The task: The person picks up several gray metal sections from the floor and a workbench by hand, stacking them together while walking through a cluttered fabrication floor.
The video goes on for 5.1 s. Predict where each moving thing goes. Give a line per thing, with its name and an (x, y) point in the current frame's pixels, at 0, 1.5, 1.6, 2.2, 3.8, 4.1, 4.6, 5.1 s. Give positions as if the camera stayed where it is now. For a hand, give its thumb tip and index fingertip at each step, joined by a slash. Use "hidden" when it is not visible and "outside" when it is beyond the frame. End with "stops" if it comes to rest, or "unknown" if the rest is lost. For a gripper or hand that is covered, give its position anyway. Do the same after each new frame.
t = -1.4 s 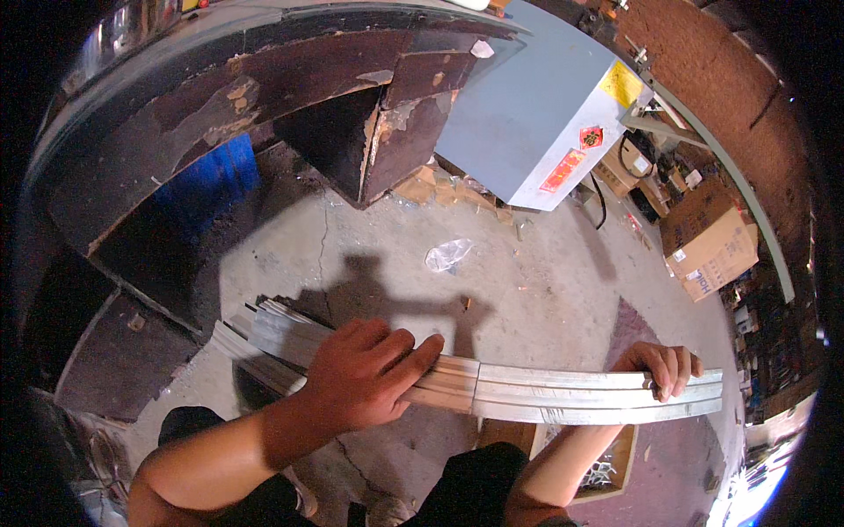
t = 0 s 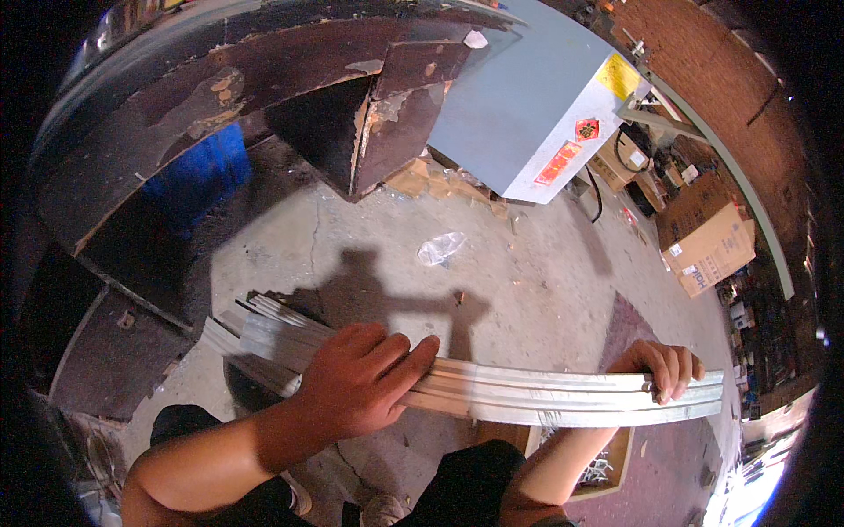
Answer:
silver aluminum profile: (600, 401) (586, 351) (590, 345) (553, 284) hidden (594, 458) stops
long gray aluminum profile: (369, 373) (367, 359) (370, 358) (457, 351) (562, 285) (281, 315) (397, 315) (367, 341)
left hand: (392, 399)/(434, 342) (402, 386)/(425, 340) (402, 383)/(422, 340) (397, 351)/(391, 333) (326, 287)/(321, 270) (320, 255)/(323, 255) (273, 264)/(247, 230) (213, 242)/(196, 222)
right hand: (699, 368)/(699, 375) (665, 340)/(656, 314) (654, 329)/(645, 301) (546, 270)/(529, 267) (597, 403)/(611, 402) (362, 376)/(366, 353) (410, 330)/(418, 335) (371, 318)/(378, 307)

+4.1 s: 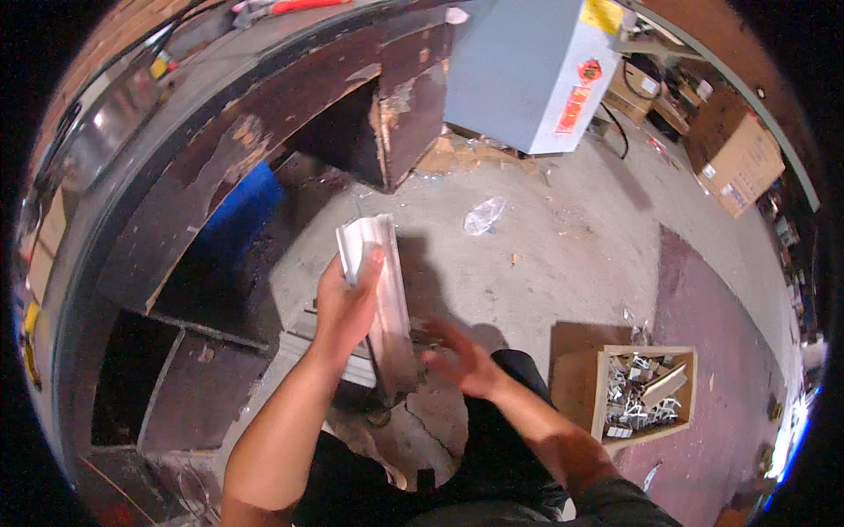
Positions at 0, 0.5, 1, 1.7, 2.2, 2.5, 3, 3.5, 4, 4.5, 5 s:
long gray aluminum profile: (378, 303) (465, 286) (452, 313) (468, 311) stops
gray ribbed aluminum profile: hidden (362, 341) (362, 341) (324, 329) (380, 282) (409, 267) (433, 287) (483, 275) (518, 316) (502, 311) (502, 311)
wide finned aluminum profile: hidden hidden hidden hidden (356, 374) (356, 374) (356, 374) (356, 374) (356, 374) (341, 371) (337, 333)
left hand: (376, 253)/(377, 251) (337, 271)/(304, 248) (277, 266)/(255, 254) (262, 275)/(245, 268) (331, 282)/(313, 270) (365, 284)/(347, 270) (383, 294)/(366, 279) (369, 288)/(348, 272) (340, 285)/(323, 272) (335, 291)/(315, 280) (326, 291)/(309, 281)
right hand: (434, 350)/(434, 328) (469, 300)/(478, 303) (432, 297)/(435, 285) (360, 317)/(359, 304) (412, 262)/(403, 279) (440, 260)/(416, 268) (454, 288)/(430, 292) (493, 280)/(496, 293) (490, 312)/(502, 306) (391, 379)/(392, 342) (409, 309)/(403, 313)

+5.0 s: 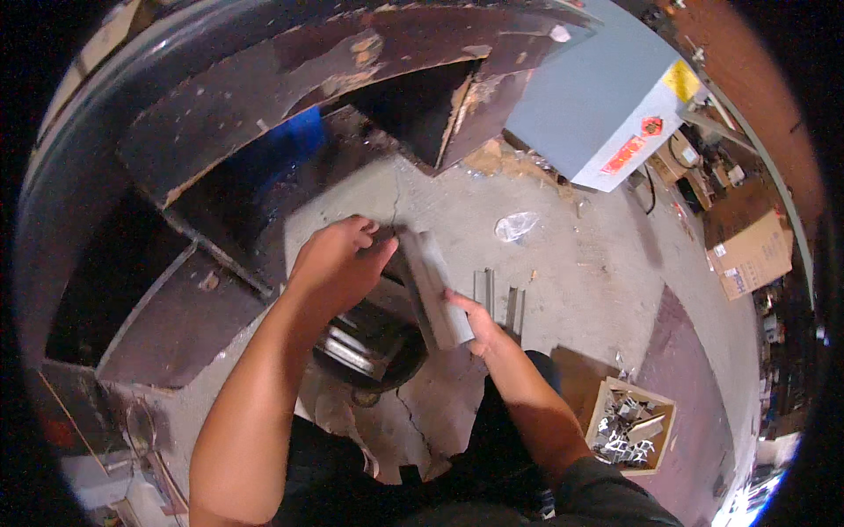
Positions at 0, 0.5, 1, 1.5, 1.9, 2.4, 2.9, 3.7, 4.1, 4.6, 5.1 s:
wide finned aluminum profile: (435, 290) (517, 271) (528, 272) (553, 272) (627, 313) (692, 432) (641, 458) (651, 443) (657, 433) stops
gray aluminum profile: hidden (414, 304) (414, 304) (414, 304) (414, 304) (414, 304) (414, 304) (414, 304) (414, 304) (380, 291) (450, 273)
left hand: (392, 245)/(371, 230) (408, 259)/(392, 244) (410, 260)/(395, 243) (415, 259)/(401, 246) (406, 253)/(396, 241) (398, 244)/(393, 236) (410, 249)/(405, 235) (430, 246)/(421, 231) (419, 241)/(406, 223) (369, 243)/(350, 227) (391, 242)/(375, 224)
right hand: (449, 292)/(435, 295) (509, 277)/(476, 264) (519, 276)/(491, 264) (546, 275)/(522, 260) (606, 319)/(582, 300) (690, 437)/(675, 433) (641, 463)/(628, 469) (661, 418)/(678, 428) (461, 327)/(472, 293) (416, 319)/(420, 288) (462, 269)/(435, 279)

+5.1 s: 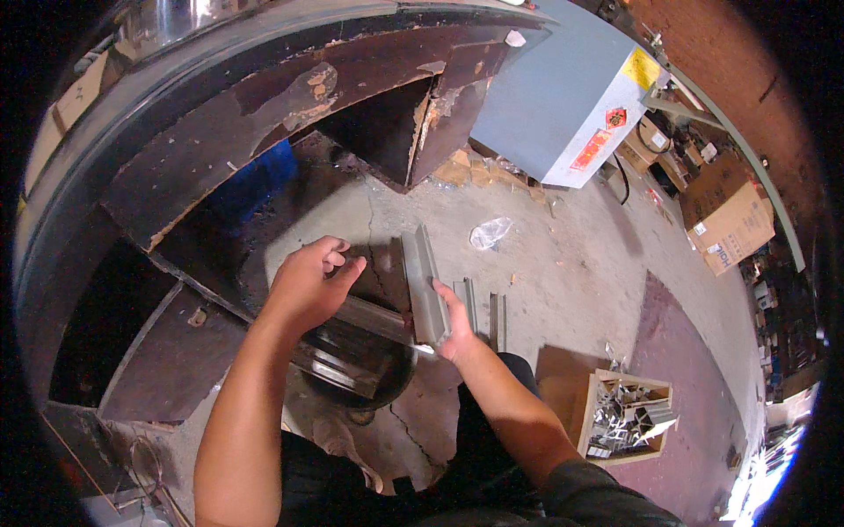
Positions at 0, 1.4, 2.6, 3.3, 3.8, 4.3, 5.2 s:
gray aluminum profile: (425, 287) (391, 314) (453, 280) (473, 286) (509, 277) (689, 414) (643, 445)
gray aluminum profile: (369, 318) hidden (444, 282) (466, 288) (530, 275) (695, 405) (680, 352)
left hand: (361, 265)/(346, 248) (381, 278)/(360, 261) (388, 282)/(372, 266) (401, 282)/(382, 264) (391, 281)/(382, 267) (403, 268)/(398, 255) (433, 281)/(421, 261)
right hand: (437, 282)/(413, 294) (400, 336)/(399, 302) (452, 274)/(444, 280) (483, 266)/(455, 275) (518, 272)/(491, 278) (674, 412)/(667, 422) (644, 380)/(641, 381)

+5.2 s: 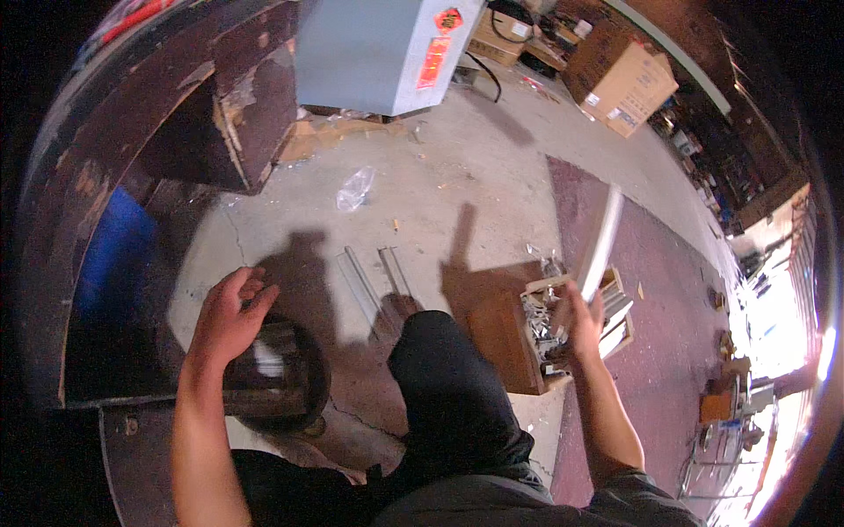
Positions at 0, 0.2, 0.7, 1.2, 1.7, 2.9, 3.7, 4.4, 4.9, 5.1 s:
gray aluminum profile: (596, 250) (440, 235) (343, 289) (350, 290) (427, 250) (621, 332) stops
hollow finned aluminum profile: (266, 405) (266, 405) (266, 405) (266, 405) hidden hidden (263, 402) (238, 361) (292, 278) (308, 270)
left hand: (273, 291)/(259, 274) (272, 292)/(257, 274) (244, 322)/(227, 303) (250, 321)/(232, 301) (260, 309)/(249, 290) (283, 298)/(275, 279) (236, 304)/(216, 290) (189, 337)/(175, 326) (217, 325)/(200, 307) (226, 319)/(211, 301)
right hand: (571, 286)/(571, 284) (443, 248)/(433, 256) (343, 277)/(334, 289) (349, 276)/(340, 291) (432, 259)/(432, 265) (621, 337)/(627, 342) (289, 406)/(279, 376) (246, 343)/(242, 359) (321, 244)/(287, 259) (337, 239)/(302, 255)

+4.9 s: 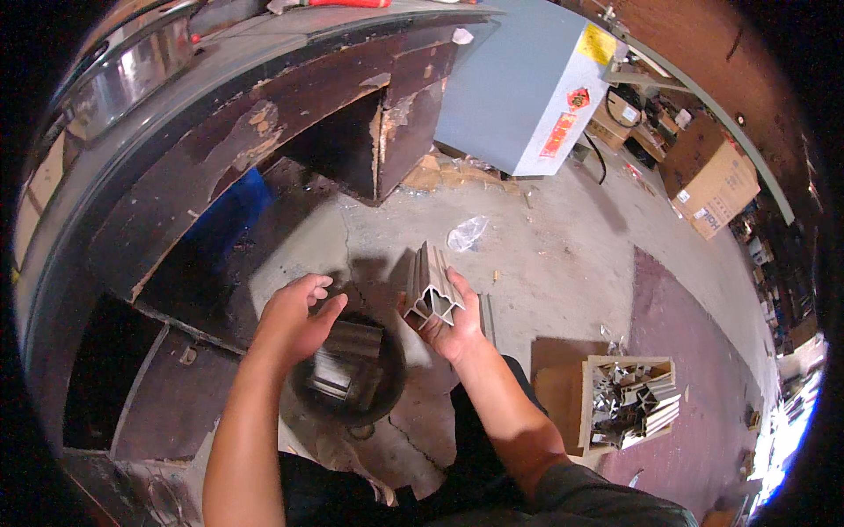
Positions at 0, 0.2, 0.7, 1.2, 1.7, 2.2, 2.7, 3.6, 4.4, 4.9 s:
hollow finned aluminum profile: (431, 287) (448, 285) (517, 273) (530, 311) (517, 329) (508, 333) (503, 324) stops
short hollow aluminum profile: hidden hidden hidden hidden (367, 383) (367, 383) (367, 383) (359, 385) (405, 298) (449, 275)
left hand: (343, 303)/(327, 282) (354, 301)/(340, 280) (367, 298)/(352, 278) (369, 313)/(357, 296) (357, 330)/(350, 311) (368, 338)/(361, 321) (352, 323)/(339, 304) (334, 313)/(316, 294) (352, 312)/(338, 293) (365, 318)/(349, 299)
right hand: (454, 269)/(419, 272) (469, 270)/(434, 273) (526, 262)/(506, 270) (522, 324)/(533, 326) (513, 350)/(533, 346) (502, 358)/(525, 346) (412, 334)/(406, 310) (372, 372)/(358, 364) (418, 307)/(424, 285) (446, 292)/(454, 281)

